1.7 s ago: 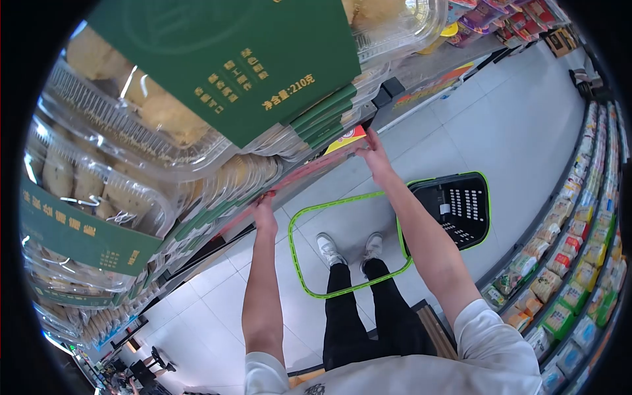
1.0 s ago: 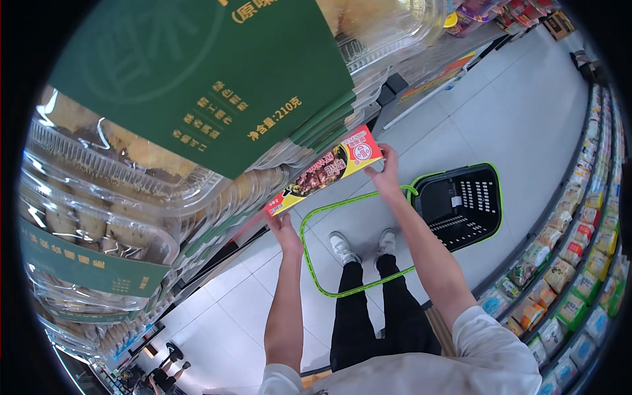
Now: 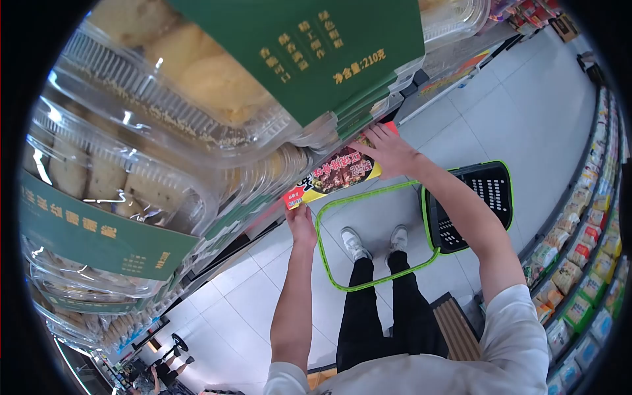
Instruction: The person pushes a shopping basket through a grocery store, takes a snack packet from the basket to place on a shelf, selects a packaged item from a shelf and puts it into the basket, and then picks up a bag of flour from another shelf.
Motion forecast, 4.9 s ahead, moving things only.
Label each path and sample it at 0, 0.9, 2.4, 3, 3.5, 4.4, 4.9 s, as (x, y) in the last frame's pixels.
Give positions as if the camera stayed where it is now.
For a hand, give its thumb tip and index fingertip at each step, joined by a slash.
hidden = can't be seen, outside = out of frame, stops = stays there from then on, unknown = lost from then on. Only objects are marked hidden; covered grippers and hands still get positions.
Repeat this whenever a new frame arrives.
red and yellow noodle box: (341, 170) (479, 230) (467, 196) (465, 199) (472, 204) stops
black shopping basket with green handle: (464, 207) (464, 207) (464, 207) (464, 207) (464, 207) (474, 238) (500, 234)
left hand: (302, 203)/(292, 198) (425, 245)/(414, 227) (447, 263)/(443, 263) (406, 294)/(400, 293) (331, 293)/(322, 294) (423, 330)/(421, 327) (426, 342)/(436, 332)
right hand: (381, 171)/(352, 142) (514, 260)/(516, 224) (486, 205)/(482, 188) (482, 200)/(475, 186) (490, 252)/(494, 237) (409, 343)/(413, 334) (435, 342)/(438, 340)

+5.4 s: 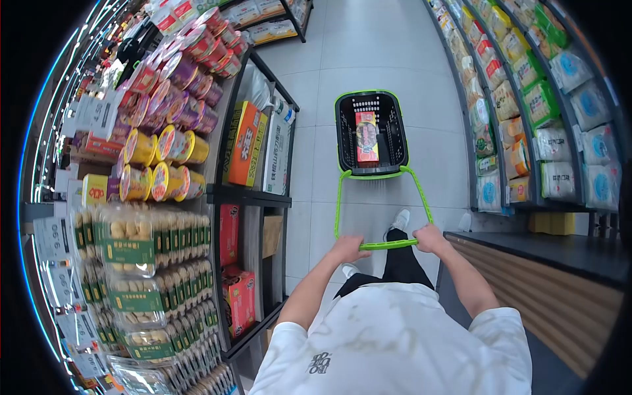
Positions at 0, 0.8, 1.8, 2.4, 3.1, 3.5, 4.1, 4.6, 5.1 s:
black shopping basket with green handle: (370, 138) (368, 88) (328, 45) (301, 34) (271, 40) (258, 42) (237, 45) (224, 49) (213, 57)
left hand: (369, 254)/(360, 245) (416, 154)/(406, 159) (384, 33)/(383, 40) (349, 12)/(348, 19) (301, 2)/(302, 8) (284, 2)/(285, 8) (267, 10)/(267, 15) (238, 20)/(240, 24) (215, 32)/(216, 36)
right hand: (421, 243)/(421, 240) (453, 137)/(449, 133) (396, 14)/(394, 12) outside outside outside (275, 2)/(272, 2) (248, 9)/(246, 10) (231, 17)/(229, 19)

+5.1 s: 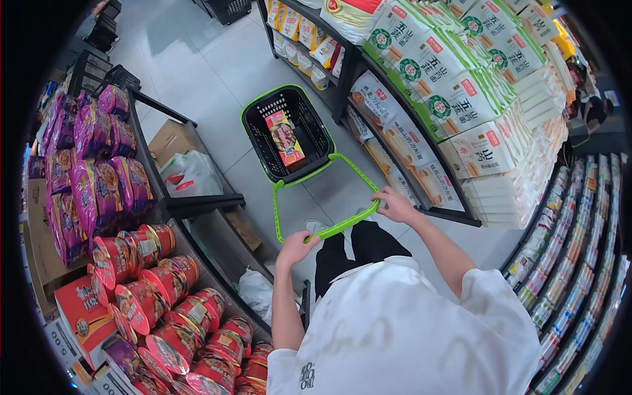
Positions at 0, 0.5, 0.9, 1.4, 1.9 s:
black shopping basket with green handle: (288, 136) (288, 110) (294, 91) stops
left hand: (317, 238)/(311, 240) (291, 202)/(287, 203) (274, 174)/(270, 170) (272, 179)/(272, 173) (275, 184)/(273, 175)
right hand: (380, 210)/(373, 200) (379, 134)/(381, 132) (378, 94)/(383, 96) (386, 94)/(392, 96) (384, 97)/(387, 98)

